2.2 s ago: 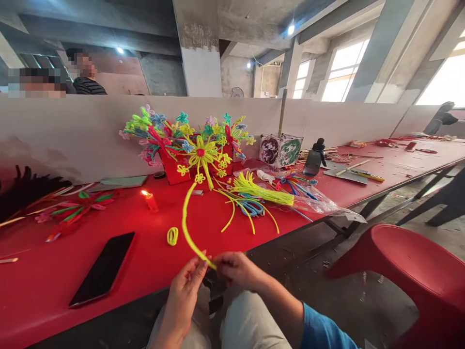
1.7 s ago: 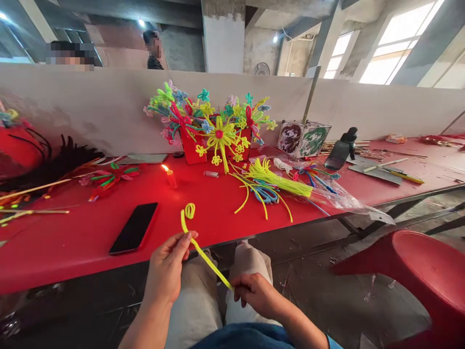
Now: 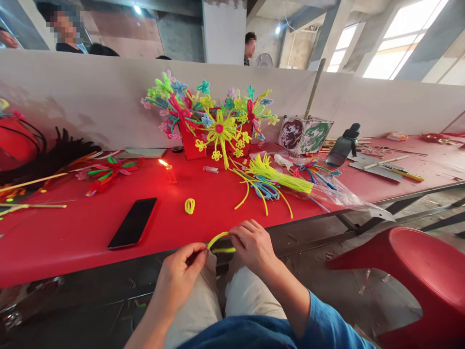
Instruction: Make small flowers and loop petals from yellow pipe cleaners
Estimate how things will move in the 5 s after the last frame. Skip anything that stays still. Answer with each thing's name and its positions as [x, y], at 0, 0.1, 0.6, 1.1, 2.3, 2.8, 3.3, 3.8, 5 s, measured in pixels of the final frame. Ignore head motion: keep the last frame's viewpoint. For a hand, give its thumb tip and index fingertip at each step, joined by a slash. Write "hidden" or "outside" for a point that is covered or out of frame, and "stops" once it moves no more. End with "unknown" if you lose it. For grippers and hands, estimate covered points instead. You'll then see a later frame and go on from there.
yellow pipe cleaner: [227, 234] [235, 246] [228, 248] [230, 254] [213, 244] [210, 247] [212, 249] [207, 247] [217, 247]
left hand: [209, 253]/[210, 251] [211, 253]/[212, 252] [228, 254]/[228, 263] [231, 262]/[234, 268] [216, 253]/[222, 247] [215, 253]/[215, 263] [219, 260]/[221, 266] [214, 256]/[218, 255] [220, 259]/[222, 259]
right hand: [233, 233]/[228, 235] [235, 230]/[229, 233] [231, 231]/[226, 233] [230, 234]/[223, 237] [217, 252]/[221, 261] [215, 256]/[219, 264] [230, 249]/[221, 249] [230, 247]/[226, 248] [225, 237]/[221, 235]

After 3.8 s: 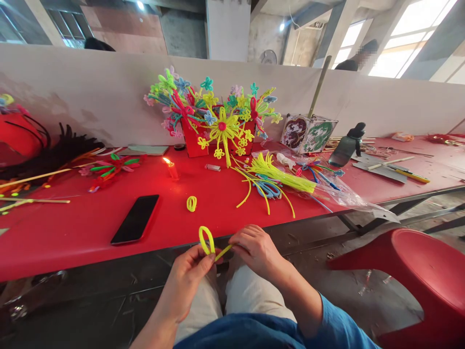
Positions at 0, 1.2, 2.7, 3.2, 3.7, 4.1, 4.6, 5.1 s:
yellow pipe cleaner: [209, 244] [219, 245] [215, 244] [218, 245] [200, 241] [196, 240] [197, 245] [196, 247]
left hand: [216, 253]/[219, 253] [222, 256]/[224, 257] [222, 256]/[223, 265] [224, 256]/[226, 253] [216, 249]/[214, 249] stops
right hand: [232, 245]/[228, 246] [227, 235]/[223, 233] [216, 245]/[212, 235] [221, 232]/[221, 236] [215, 248]/[208, 250] [214, 255]/[207, 250] [220, 255]/[209, 253] [220, 252]/[214, 255]

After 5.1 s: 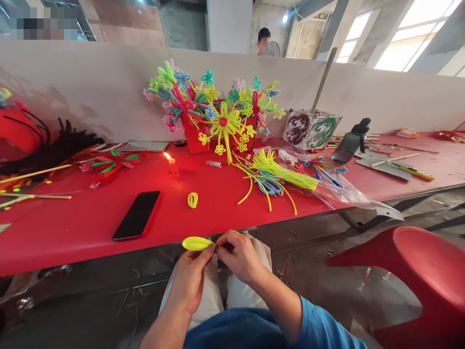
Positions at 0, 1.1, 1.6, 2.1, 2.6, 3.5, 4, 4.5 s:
yellow pipe cleaner: [197, 243] [199, 251] [198, 247] [201, 251] [200, 251] [198, 252] [202, 252] [199, 247]
left hand: [216, 243]/[213, 244] [217, 248]/[215, 247] [215, 243]/[212, 239] [217, 246]/[217, 246] [218, 248]/[217, 245] [218, 251]/[217, 251] [219, 250]/[222, 251] [216, 245]/[219, 242]
right hand: [222, 248]/[215, 251] [223, 246]/[218, 248] [219, 246]/[216, 252] [227, 235]/[221, 238] [223, 245]/[222, 251] [217, 245]/[220, 254] [219, 244]/[223, 256] [222, 249]/[216, 251]

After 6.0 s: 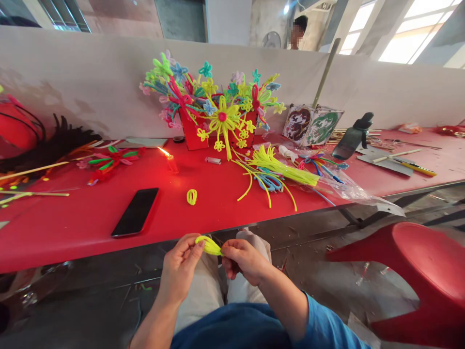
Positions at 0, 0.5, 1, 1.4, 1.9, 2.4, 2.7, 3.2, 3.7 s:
yellow pipe cleaner: [209, 245] [210, 245] [212, 242] [210, 227] [196, 221] [195, 221] [197, 210] [178, 205] [174, 216]
left hand: [205, 243]/[205, 242] [208, 243]/[208, 239] [205, 239]/[206, 239] [217, 238]/[218, 239] [207, 221]/[207, 220] [204, 219]/[205, 219] [194, 224]/[194, 222] [173, 227]/[175, 226] [179, 218]/[183, 216]
right hand: [221, 249]/[225, 257] [221, 250]/[223, 257] [222, 246]/[226, 252] [222, 230]/[226, 239] [217, 225]/[214, 226] [208, 223]/[208, 228] [206, 213]/[206, 219] [189, 207]/[188, 211] [184, 216]/[184, 222]

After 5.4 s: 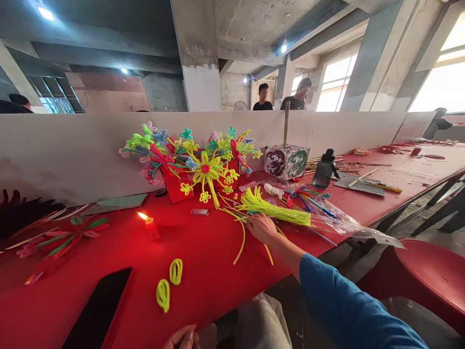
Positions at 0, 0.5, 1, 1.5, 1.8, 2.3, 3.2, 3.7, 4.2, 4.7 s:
yellow pipe cleaner: [243, 231] [244, 215] [241, 239] [266, 324] outside [232, 343] outside outside outside outside
right hand: [250, 224]/[248, 223] [252, 217]/[251, 220] [251, 245]/[248, 246] [274, 318]/[266, 320] outside [238, 344]/outside outside [229, 344]/outside [227, 346]/[222, 347] outside

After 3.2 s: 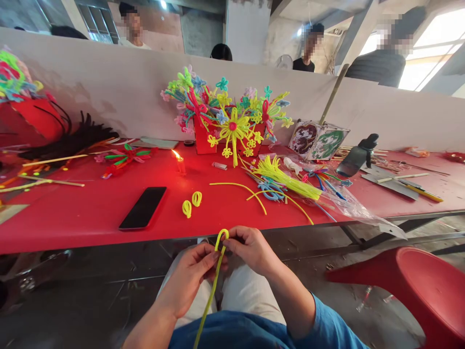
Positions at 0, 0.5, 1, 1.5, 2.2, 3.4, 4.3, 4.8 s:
yellow pipe cleaner: [221, 258] [222, 262] [220, 260] [222, 261] [217, 253] [217, 260] [205, 242] [216, 257]
left hand: [221, 251]/[220, 261] [226, 260]/[224, 270] [224, 256]/[226, 267] [225, 260]/[227, 273] [220, 259]/[224, 263] [219, 258]/[219, 263] [213, 248]/[211, 252] [221, 274]/[218, 280]
right hand: [224, 242]/[221, 245] [227, 236]/[224, 239] [226, 237]/[222, 237] [227, 240]/[223, 241] [219, 250]/[217, 256] [218, 253]/[215, 253] [222, 249]/[216, 250] [225, 243]/[220, 241]

